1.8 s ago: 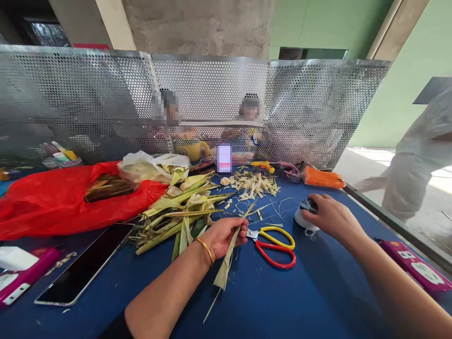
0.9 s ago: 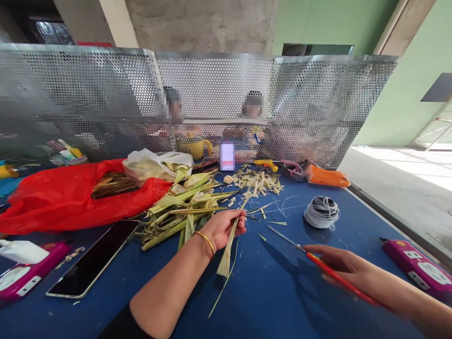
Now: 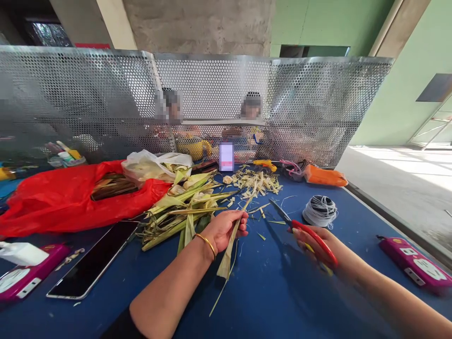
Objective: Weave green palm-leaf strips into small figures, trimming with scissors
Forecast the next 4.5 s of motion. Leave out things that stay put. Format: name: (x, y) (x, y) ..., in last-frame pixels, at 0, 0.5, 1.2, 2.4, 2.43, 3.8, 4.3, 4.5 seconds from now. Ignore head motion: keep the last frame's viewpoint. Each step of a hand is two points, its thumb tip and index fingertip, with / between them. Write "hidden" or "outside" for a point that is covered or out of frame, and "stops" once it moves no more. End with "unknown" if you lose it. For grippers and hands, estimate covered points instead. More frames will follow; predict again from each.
scissors with red and yellow handles: (305, 235) (301, 252) stops
bundle of palm-leaf strips: (230, 245) (229, 241) (241, 244) (237, 239) (237, 239) (242, 217) (243, 215) (250, 226)
left hand: (244, 213)/(247, 217) (253, 210)/(253, 221) (267, 220)/(268, 227) (260, 215)/(259, 223) (259, 215)/(259, 223) (242, 217)/(242, 225) (242, 208)/(246, 213) (250, 227)/(254, 232)
right hand: (291, 228)/(294, 242) (286, 237)/(282, 236) (256, 213)/(261, 222) (264, 202)/(269, 211) (265, 201)/(270, 210) (260, 226)/(260, 236) (255, 223)/(255, 232) (261, 219)/(262, 227)

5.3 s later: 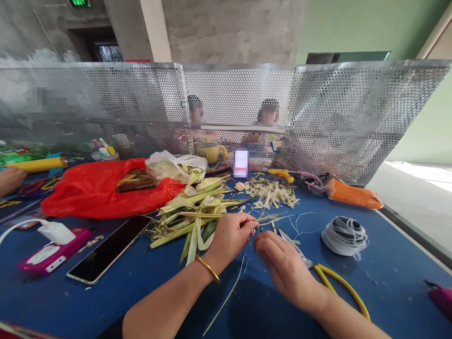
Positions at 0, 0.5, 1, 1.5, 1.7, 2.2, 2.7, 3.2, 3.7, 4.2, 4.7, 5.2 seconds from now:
bundle of palm-leaf strips: (256, 230) (269, 257) (256, 230) (258, 225) (256, 229) (228, 265) (234, 272) (237, 273) (224, 300) (261, 244) (225, 286) (220, 294)
left hand: (256, 221)/(259, 228) (264, 252)/(266, 261) (253, 226)/(255, 233) (258, 222)/(261, 228) (254, 229)/(257, 239) (260, 237)/(261, 243) (266, 242)/(263, 246) (255, 241)/(254, 236) (261, 261)/(258, 261) (259, 255)/(255, 258) (254, 242)/(251, 250) (254, 253)/(252, 260)
right hand: (264, 249)/(256, 260) (273, 233)/(278, 244) (260, 244)/(260, 255) (271, 225)/(272, 231) (262, 236)/(262, 246) (267, 228)/(266, 237) (266, 231)/(264, 238) (268, 234)/(267, 242) (266, 240)/(268, 248) (264, 241)/(267, 250) (254, 247)/(255, 255) (251, 244)/(255, 251)

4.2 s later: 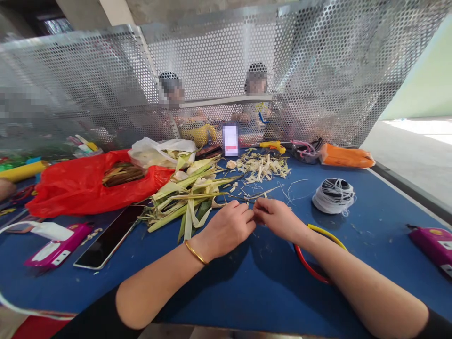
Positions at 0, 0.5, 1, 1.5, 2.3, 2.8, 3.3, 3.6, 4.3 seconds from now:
bundle of palm-leaf strips: (252, 215) (221, 254) (217, 261) (215, 266) (214, 264) (216, 258) (223, 250) (224, 250) (228, 247)
left hand: (251, 224)/(248, 227) (245, 214)/(243, 221) (246, 223)/(245, 229) (248, 232)/(249, 234) (246, 219)/(241, 230) (244, 222)/(244, 220) (245, 220)/(242, 218) (247, 222)/(244, 218) (242, 214)/(243, 218)
right hand: (256, 212)/(258, 219) (246, 218)/(247, 225) (242, 215)/(246, 221) (242, 214)/(243, 214) (244, 219)/(245, 225) (244, 221)/(248, 227) (245, 212)/(250, 208) (243, 214)/(247, 214) (248, 213)/(243, 197)

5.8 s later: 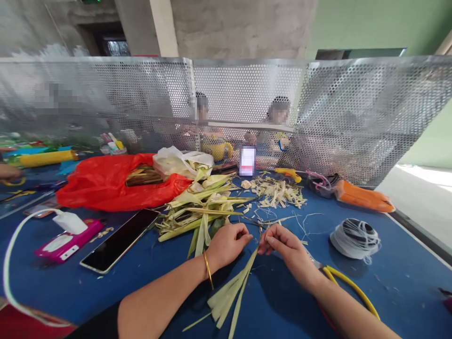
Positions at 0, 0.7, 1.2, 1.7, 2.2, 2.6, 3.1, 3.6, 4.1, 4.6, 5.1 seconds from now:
bundle of palm-leaf strips: (241, 277) (238, 285) (238, 283) (242, 287) (242, 290) (243, 290) (244, 289) (241, 284) (243, 287) (236, 283) (233, 280)
left hand: (253, 237)/(248, 244) (257, 236)/(250, 240) (260, 235)/(254, 246) (266, 257)/(261, 254) (266, 255)/(257, 251) (265, 255)/(257, 252) (265, 248)/(255, 247) (261, 246)/(251, 242) (263, 252)/(255, 245) (254, 245)/(256, 241) (257, 238)/(259, 242)
right hand: (264, 236)/(264, 244) (259, 238)/(262, 250) (260, 240)/(263, 247) (259, 246)/(262, 252) (261, 246)/(259, 246) (260, 242)/(264, 249) (261, 242)/(261, 232) (261, 249)/(257, 239) (260, 242)/(260, 237) (259, 245)/(265, 245) (261, 243)/(257, 239)

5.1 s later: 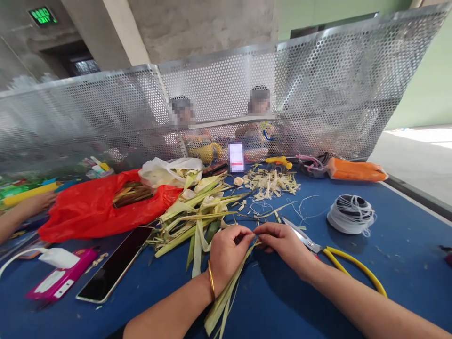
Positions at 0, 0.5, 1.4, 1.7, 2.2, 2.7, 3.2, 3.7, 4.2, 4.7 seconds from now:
bundle of palm-leaf strips: (234, 282) (234, 282) (243, 268) (239, 261) (232, 278) (236, 276) (234, 281) (231, 285) (248, 274) (230, 278)
left hand: (252, 234)/(255, 237) (254, 236)/(256, 240) (254, 242)/(257, 249) (251, 233)/(249, 239) (255, 237)/(249, 241) (255, 238)/(250, 241) (254, 241)/(250, 243) (252, 234)/(249, 239) (253, 229)/(247, 234) (256, 234)/(248, 240)
right hand: (257, 238)/(253, 235) (257, 241)/(256, 245) (267, 227)/(268, 231) (265, 227)/(265, 232) (261, 234)/(260, 239) (262, 236)/(262, 240) (255, 231)/(262, 241) (253, 246)/(251, 251) (253, 235)/(257, 243) (258, 227)/(257, 235)

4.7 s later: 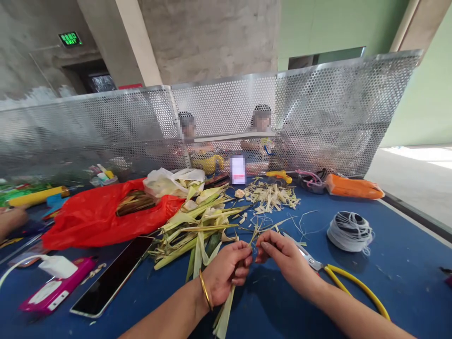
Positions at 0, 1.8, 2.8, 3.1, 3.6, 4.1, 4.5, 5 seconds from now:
scissors with red and yellow handles: (329, 274) (261, 289) (262, 280) (289, 285) (285, 286) stops
bundle of palm-leaf strips: (231, 293) (212, 233) (213, 234) (214, 272) (238, 271) (236, 269) (250, 270) (274, 212)
left hand: (258, 248)/(249, 253) (224, 223)/(226, 229) (228, 225)/(229, 231) (234, 227)/(227, 232) (253, 221)/(246, 230) (242, 220)/(248, 225) (242, 221)/(249, 219) (257, 231)/(262, 228)
right hand: (260, 240)/(258, 249) (281, 272)/(249, 284) (261, 259)/(240, 273) (292, 289)/(283, 269) (249, 235)/(251, 242) (279, 192)/(280, 196) (246, 255)/(235, 256) (262, 213)/(266, 220)

